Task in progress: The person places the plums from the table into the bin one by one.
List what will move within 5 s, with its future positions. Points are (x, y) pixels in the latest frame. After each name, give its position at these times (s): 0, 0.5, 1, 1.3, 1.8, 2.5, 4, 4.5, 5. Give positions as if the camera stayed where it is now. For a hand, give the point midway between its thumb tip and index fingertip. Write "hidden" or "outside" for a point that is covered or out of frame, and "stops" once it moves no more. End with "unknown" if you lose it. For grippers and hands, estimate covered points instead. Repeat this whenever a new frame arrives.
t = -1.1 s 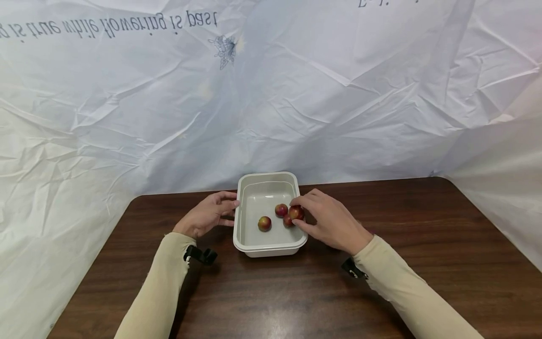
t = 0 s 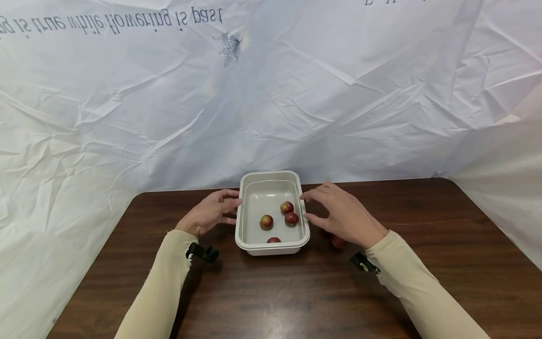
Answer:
dark red plum: (328, 226) (328, 226) (328, 226) (328, 226) (328, 226) (329, 220) (323, 209) (321, 203) (317, 200)
right hand: (305, 210) (320, 204) (328, 213) (328, 218) (327, 223) (328, 225) (322, 213) (320, 206) (315, 203)

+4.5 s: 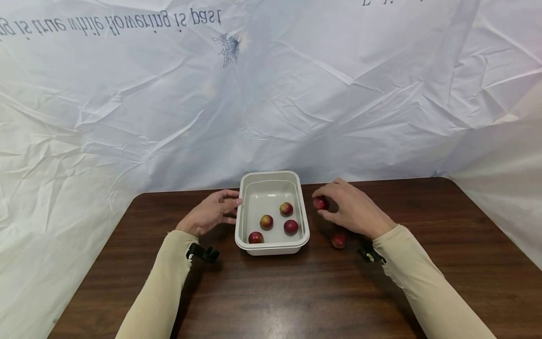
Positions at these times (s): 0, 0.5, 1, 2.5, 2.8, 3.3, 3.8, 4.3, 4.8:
dark red plum: (320, 202) (316, 200) (310, 202) (293, 219) (292, 223) (277, 241) stops
right hand: (319, 206) (314, 202) (307, 204) (289, 221) (290, 224) (296, 221) (307, 219) (321, 220) (327, 226)

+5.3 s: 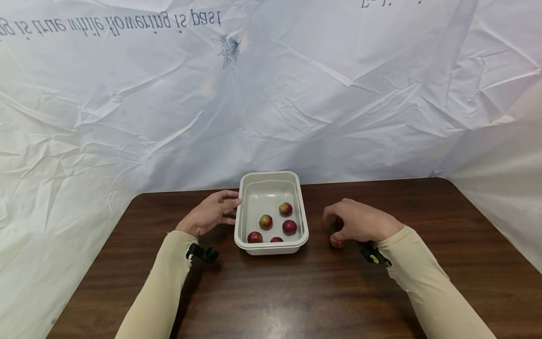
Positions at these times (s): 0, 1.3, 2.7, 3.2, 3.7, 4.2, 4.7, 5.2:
red and yellow plum: (337, 240) (335, 238) (328, 219) (326, 213) (322, 208) (315, 204) (310, 203) (304, 203)
right hand: (332, 235) (336, 247) (327, 229) (323, 220) (318, 215) (312, 208) (306, 205) (300, 206)

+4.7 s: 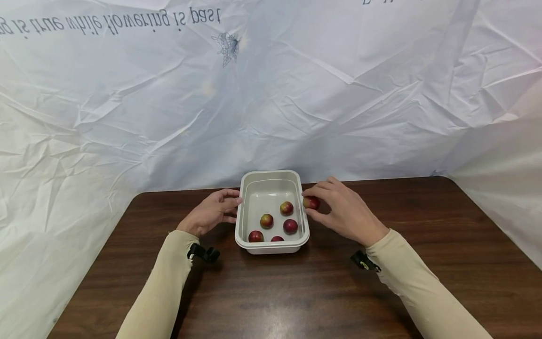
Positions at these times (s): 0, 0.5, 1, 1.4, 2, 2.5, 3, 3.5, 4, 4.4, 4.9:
red and yellow plum: (311, 202) (305, 202) (297, 209) (295, 215) (282, 236) stops
right hand: (307, 205) (300, 205) (293, 212) (291, 219) (293, 220) (312, 206) (333, 201) (339, 202) (341, 207) (342, 214) (341, 221)

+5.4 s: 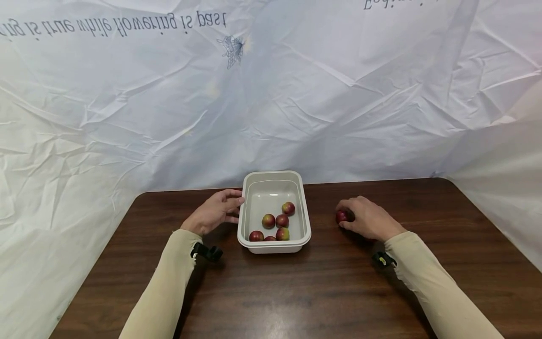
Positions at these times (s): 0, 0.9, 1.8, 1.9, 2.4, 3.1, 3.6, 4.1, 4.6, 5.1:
dark red plum: (343, 216) (340, 209) (330, 206) (328, 206) (321, 206) (311, 210) (304, 214) (299, 220) (295, 237) (295, 237)
right hand: (342, 220) (339, 213) (327, 208) (326, 208) (319, 208) (309, 213) (303, 217) (297, 222) (301, 219) (313, 210)

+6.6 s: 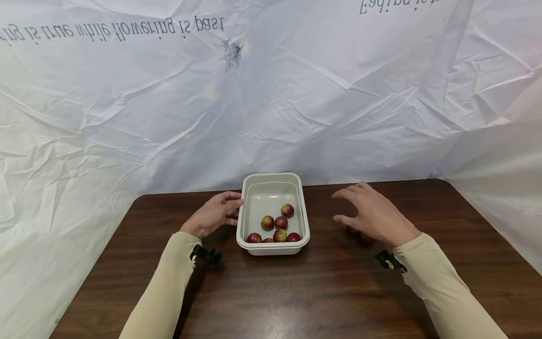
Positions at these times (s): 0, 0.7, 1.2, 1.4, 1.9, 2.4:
right hand: (337, 209) (345, 213) (348, 222) (348, 226) stops

